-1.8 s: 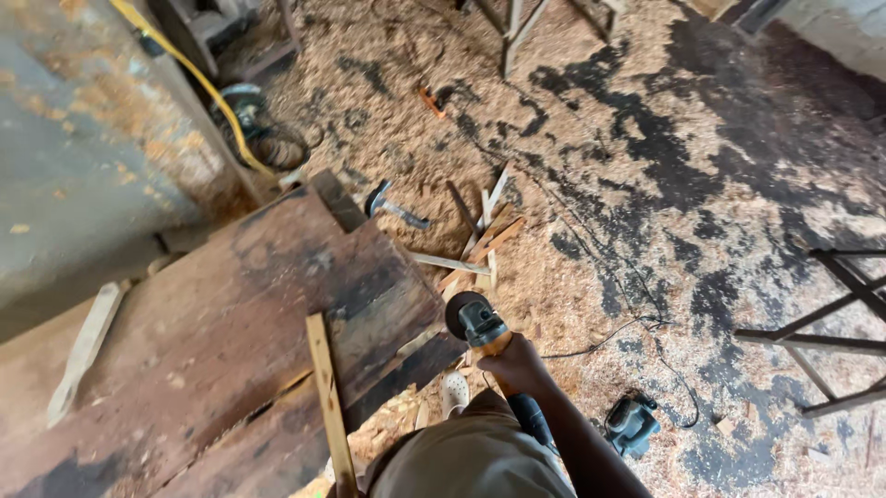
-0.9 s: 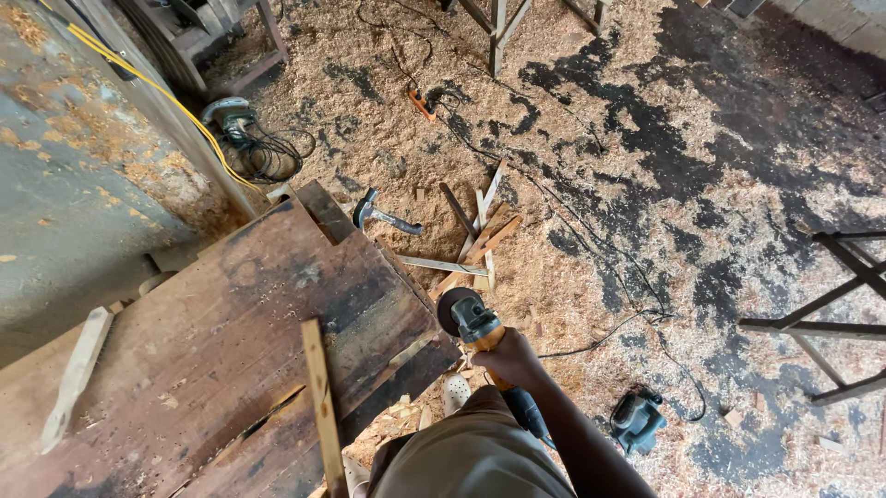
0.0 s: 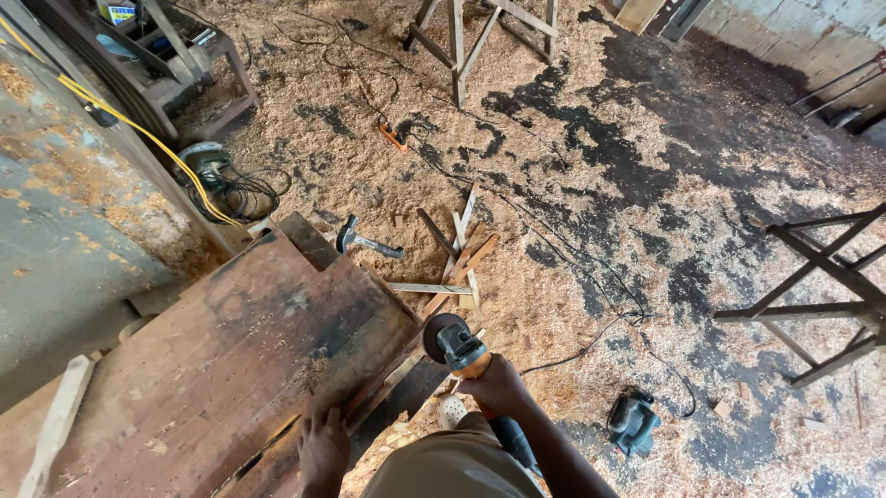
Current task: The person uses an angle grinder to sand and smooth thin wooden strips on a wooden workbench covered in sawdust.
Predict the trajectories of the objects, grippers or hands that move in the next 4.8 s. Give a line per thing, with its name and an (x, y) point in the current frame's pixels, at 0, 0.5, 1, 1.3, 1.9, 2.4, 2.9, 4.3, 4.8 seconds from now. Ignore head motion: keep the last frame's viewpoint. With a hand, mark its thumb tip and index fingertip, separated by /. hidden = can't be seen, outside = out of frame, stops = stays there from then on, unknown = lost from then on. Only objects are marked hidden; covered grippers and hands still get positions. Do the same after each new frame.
orange and black angle grinder: (473, 367) (468, 373) (454, 384) (446, 383) (397, 406) (451, 356) (514, 312) (468, 335) (521, 335)
long thin wooden strip: (381, 376) (368, 387) (359, 396) (352, 402) (326, 432) (336, 428) (332, 422) (331, 434) (344, 411)
left hand: (345, 421)/(338, 414) (332, 431)/(323, 416) (315, 450)/(311, 434) (310, 447)/(305, 434) (317, 448)/(311, 438) (319, 446)/(314, 442) (318, 448)/(314, 445) (318, 448)/(313, 444) (336, 430)/(327, 416)
right hand: (463, 389)/(470, 378) (458, 398)/(466, 383) (446, 408)/(452, 390) (441, 408)/(449, 389) (402, 428)/(411, 412) (447, 383)/(454, 363) (498, 317)/(505, 311) (462, 357)/(468, 341) (504, 344)/(511, 335)

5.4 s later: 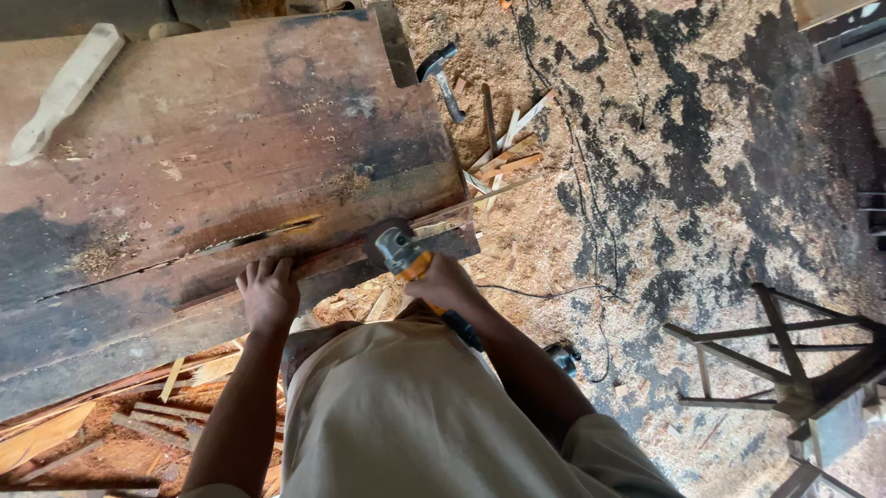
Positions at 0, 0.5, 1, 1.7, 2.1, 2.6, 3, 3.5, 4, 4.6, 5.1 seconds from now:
orange and black angle grinder: (417, 266) (472, 254) (590, 249) (423, 266) (436, 255) (552, 196) (552, 233) (427, 264) (501, 232) (529, 212) (461, 233)
long thin wooden strip: (346, 249) (349, 248) (358, 255) (358, 240) (358, 239) (379, 232) (374, 231) (349, 252) stops
left hand: (290, 272)/(289, 261) (291, 274)/(288, 266) (296, 268)/(292, 257) (301, 275)/(303, 261) (298, 274)/(301, 262) (307, 274)/(307, 264) (303, 276)/(303, 264) (287, 283)/(287, 274) (281, 282)/(280, 272) stops
right hand: (409, 291)/(418, 274) (459, 274)/(471, 264) (574, 236)/(585, 231) (417, 290)/(423, 276) (425, 279)/(434, 266) (539, 197)/(551, 188) (535, 239)/(543, 230) (418, 284)/(428, 269) (486, 249)/(500, 238) (513, 218)/(521, 211) (450, 257)/(458, 242)

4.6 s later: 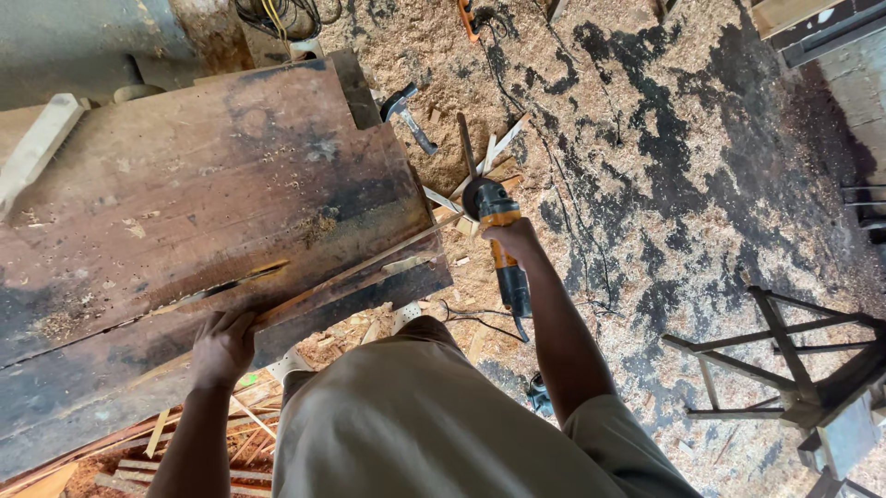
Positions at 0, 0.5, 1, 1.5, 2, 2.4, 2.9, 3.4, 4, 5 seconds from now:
orange and black angle grinder: (500, 232) (432, 259) (476, 254) (527, 245) (480, 265) (436, 241) (407, 243) (391, 250) (399, 250) (377, 217)
long thin wooden strip: (316, 289) (315, 286) (316, 286) (319, 283) (301, 300) (317, 300) stops
left hand: (252, 324)/(252, 313) (248, 322)/(248, 311) (247, 321)/(246, 311) (247, 315)/(247, 306) (235, 326)/(227, 308) (399, 300)/(403, 286) (400, 302)/(411, 306) (406, 310)/(401, 302) (406, 314)/(400, 310) (390, 281)/(373, 276)
right hand: (485, 240)/(493, 231) (423, 284)/(431, 269) (463, 276)/(472, 262) (510, 246)/(520, 240) (469, 268)/(473, 250) (422, 242)/(426, 223) (393, 247)/(397, 230) (378, 246)/(379, 237) (387, 251)/(387, 238) (361, 263)/(370, 259)

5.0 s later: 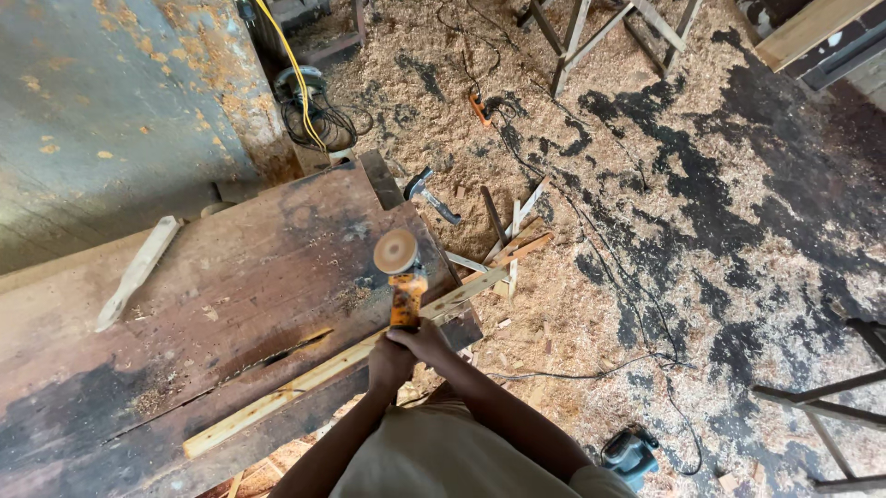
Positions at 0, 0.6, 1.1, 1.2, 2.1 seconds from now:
orange and black angle grinder: (404, 290) (384, 291) (392, 289) (390, 289) (399, 278)
left hand: (419, 346)/(404, 344) (403, 349)/(383, 342) (389, 373)/(377, 373) (349, 371)/(345, 380) (167, 282)/(122, 267)
right hand: (394, 333)/(404, 331) (389, 344)/(401, 335) (401, 337)/(413, 328) (400, 334)/(411, 325) (410, 323)/(422, 316)

